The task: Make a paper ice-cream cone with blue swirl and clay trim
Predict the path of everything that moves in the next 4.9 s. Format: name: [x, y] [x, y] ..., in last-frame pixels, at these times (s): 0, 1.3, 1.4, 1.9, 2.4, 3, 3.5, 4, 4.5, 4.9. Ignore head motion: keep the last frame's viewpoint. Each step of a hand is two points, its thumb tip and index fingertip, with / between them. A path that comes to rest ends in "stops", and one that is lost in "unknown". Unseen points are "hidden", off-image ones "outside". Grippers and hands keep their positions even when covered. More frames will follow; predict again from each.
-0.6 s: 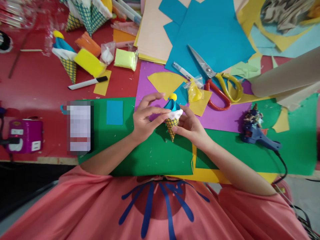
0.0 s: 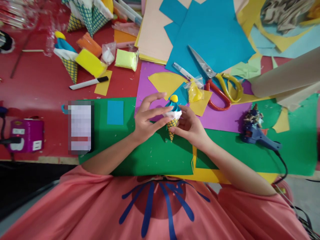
paper ice-cream cone with blue swirl: [173, 118] [174, 117] [173, 117] [176, 118] [176, 118] [173, 123] [171, 123] [178, 107] [168, 102] [109, 56]
left hand: [169, 119]/[173, 108] [166, 117]/[166, 98] [165, 113]/[165, 99] [164, 112]/[166, 101] [164, 113]/[169, 98] [163, 111]/[170, 98] [163, 111]/[168, 100] [169, 105]/[178, 100] [172, 111]/[174, 107] [122, 76]/[116, 69]
right hand: [168, 131]/[174, 108] [173, 127]/[175, 106] [171, 128]/[175, 105] [169, 128]/[173, 113] [167, 129]/[171, 113] [173, 132]/[168, 134] [174, 128]/[165, 135] [178, 118]/[169, 116] [167, 128]/[166, 127] [171, 125]/[172, 128]

